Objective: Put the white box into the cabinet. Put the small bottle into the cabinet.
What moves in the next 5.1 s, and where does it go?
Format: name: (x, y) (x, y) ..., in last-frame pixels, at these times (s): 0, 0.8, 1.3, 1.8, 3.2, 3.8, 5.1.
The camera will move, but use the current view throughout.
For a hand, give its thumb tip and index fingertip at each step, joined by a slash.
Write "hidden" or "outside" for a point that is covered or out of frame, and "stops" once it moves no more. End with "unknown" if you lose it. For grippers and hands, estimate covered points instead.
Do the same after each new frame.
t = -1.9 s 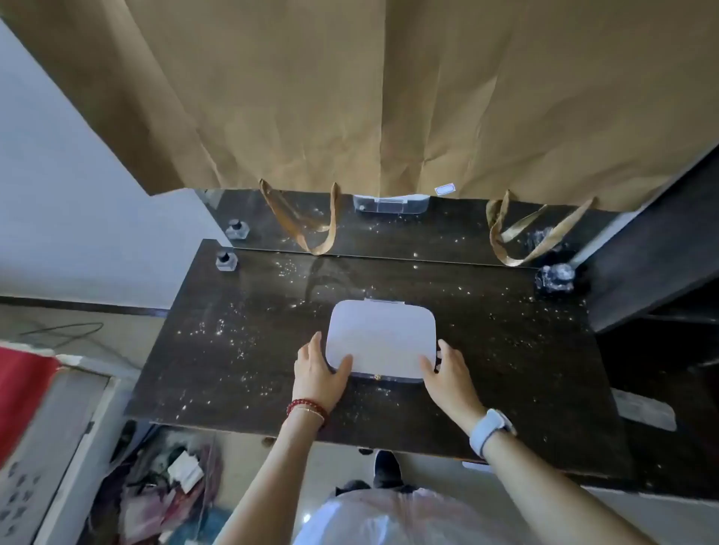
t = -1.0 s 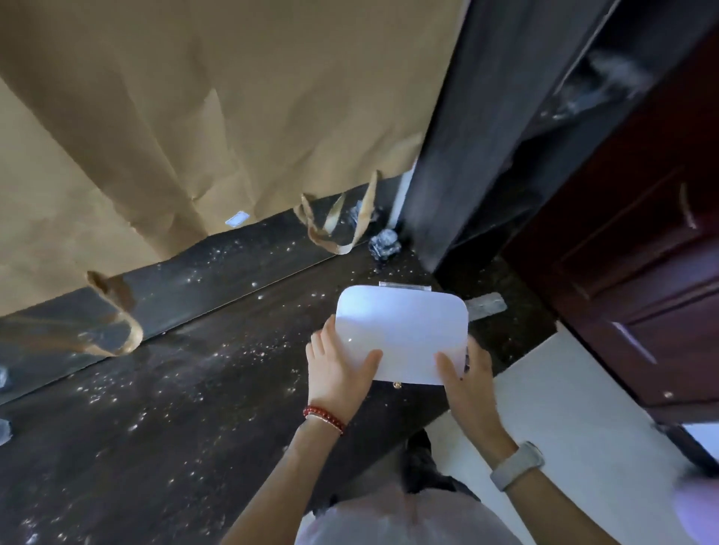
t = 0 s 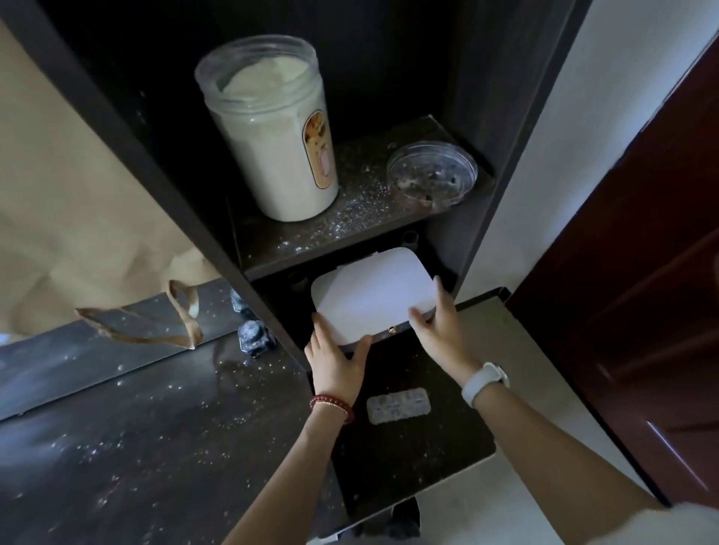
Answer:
clear plastic compartment case: (399, 406) (399, 406) (392, 406) (381, 392) (312, 341) stops
dark glass ink bottle: (256, 338) (256, 338) (256, 338) (256, 338) (256, 338) (256, 338) (381, 271)
left hand: (368, 335)/(313, 311) (332, 440)/(309, 416) (333, 445)/(308, 419) (332, 443)/(308, 416) (330, 437)/(306, 406) (229, 455)/(213, 432) (287, 336)/(262, 304)
right hand: (407, 306)/(433, 273) (414, 423)/(405, 388) (412, 406)/(403, 383) (381, 420)/(389, 380) (330, 384)/(329, 349) (247, 393)/(248, 356) (370, 286)/(395, 241)

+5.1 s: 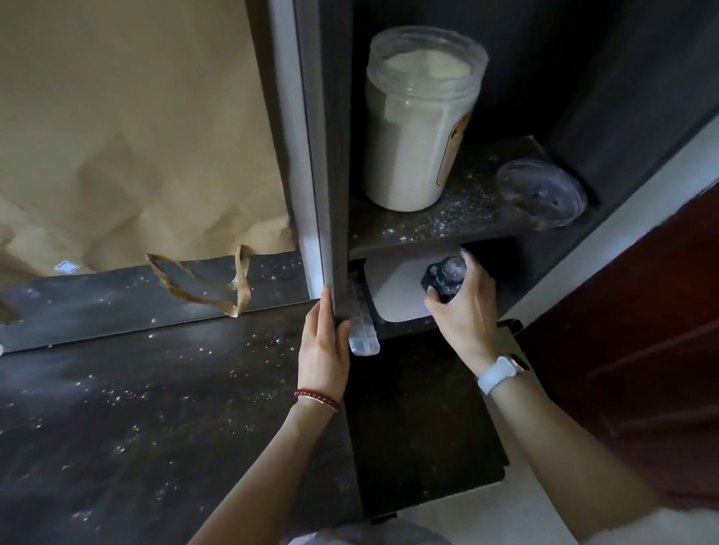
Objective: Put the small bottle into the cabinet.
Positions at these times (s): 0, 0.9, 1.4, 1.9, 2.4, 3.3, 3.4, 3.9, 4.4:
small clear bottle with black cap: outside outside outside outside outside outside outside outside (580, 507)
left hand: (343, 322)/(324, 286) (188, 465)/(172, 430) outside outside outside outside outside outside (499, 431)/(496, 404)
right hand: (431, 290)/(464, 251) (273, 475)/(275, 451) outside outside outside outside outside outside (565, 499)/(579, 474)

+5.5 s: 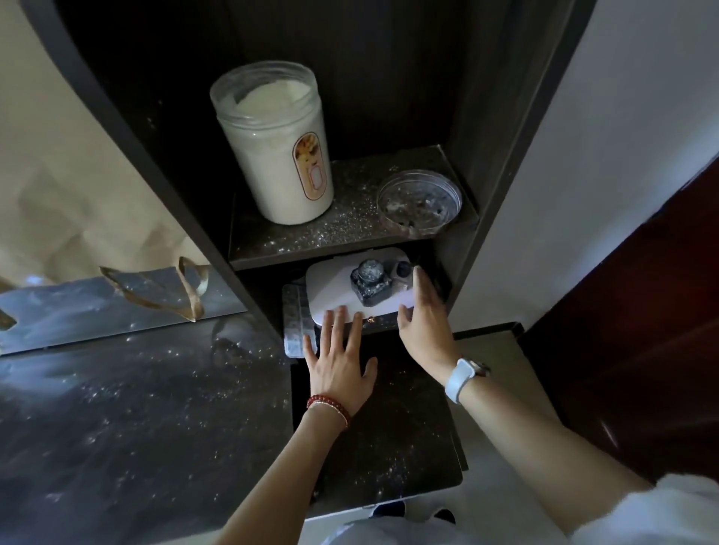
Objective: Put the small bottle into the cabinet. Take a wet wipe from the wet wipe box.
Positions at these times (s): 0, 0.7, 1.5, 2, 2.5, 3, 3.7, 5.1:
left hand: (375, 353)/(357, 307) outside/(594, 530) unknown
right hand: (400, 303)/(415, 264) outside unknown

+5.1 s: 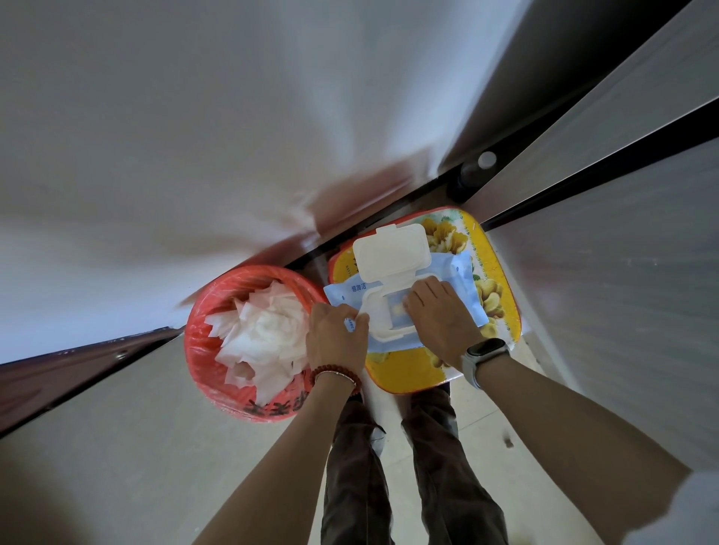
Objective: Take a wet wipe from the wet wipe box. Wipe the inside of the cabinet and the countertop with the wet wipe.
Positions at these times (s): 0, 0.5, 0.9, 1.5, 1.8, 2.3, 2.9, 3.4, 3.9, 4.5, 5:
left hand: (363, 311)/(360, 318) (361, 313)/(358, 319) (362, 312)/(359, 319) (363, 312)/(358, 318) (360, 311)/(357, 317) (376, 321)/(345, 298) unknown
right hand: (415, 301)/(416, 308) (415, 303)/(413, 311) (412, 302)/(412, 306) (413, 296)/(414, 308) (436, 313)/(427, 328) (556, 188)/(540, 199) unknown

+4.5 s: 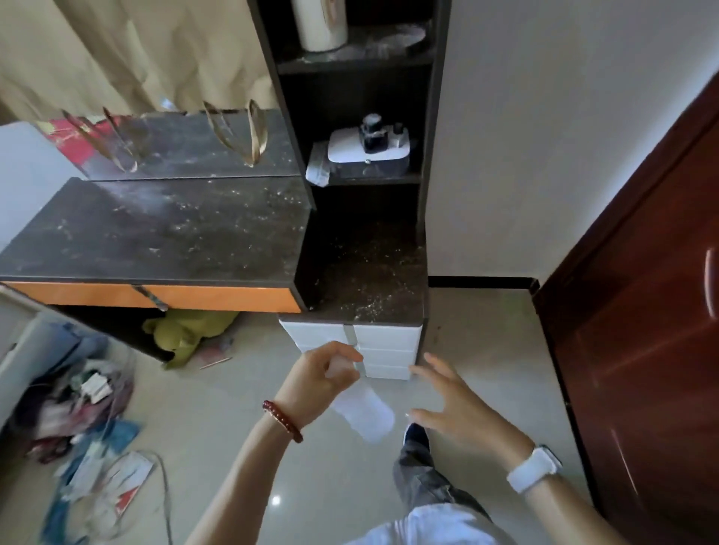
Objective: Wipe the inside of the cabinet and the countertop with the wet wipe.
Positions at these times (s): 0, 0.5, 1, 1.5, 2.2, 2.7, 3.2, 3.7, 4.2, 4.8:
white wet wipe: (359, 402) (346, 264) (347, 251) (408, 243) (393, 286) (376, 274) (351, 251) (342, 235) (399, 228) (401, 225)
left hand: (357, 369)/(363, 361) (344, 243)/(343, 229) (335, 240)/(329, 252) (349, 297)/(350, 295) (350, 289)/(340, 279) (348, 293)/(339, 281) stops
right hand: (407, 407)/(403, 363) (348, 293)/(347, 274) (357, 247)/(344, 249) (409, 245)/(410, 238) (383, 302)/(377, 287) (371, 290)/(361, 280) (344, 263)/(336, 251) (330, 247)/(331, 228) (383, 233)/(391, 217) (389, 230)/(393, 216)

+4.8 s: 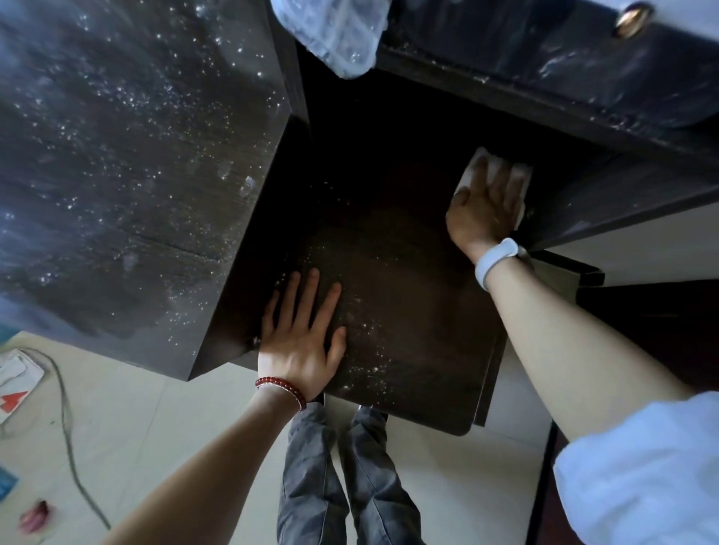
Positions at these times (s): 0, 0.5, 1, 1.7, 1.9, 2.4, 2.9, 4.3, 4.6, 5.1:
white wet wipe: (494, 188) (500, 298) (479, 310) (409, 386) (463, 286) (419, 248) (407, 201) (298, 317) (312, 271) (296, 317)
left hand: (338, 325)/(329, 283) (339, 326)/(330, 283) (339, 326)/(329, 285) (338, 325)/(327, 284) (337, 325)/(327, 283) (305, 367)/(296, 325) (308, 368)/(294, 326) (268, 409)/(263, 366) (265, 411)/(258, 367) (232, 407)/(228, 358)
right hand: (465, 192)/(485, 156) (481, 308)/(508, 277) (445, 328)/(457, 287) (396, 425)/(373, 388) (434, 310)/(433, 272) (389, 272)/(383, 234) (385, 213)/(386, 175) (294, 360)/(270, 327) (294, 302)/(288, 257) (269, 350)/(271, 300)

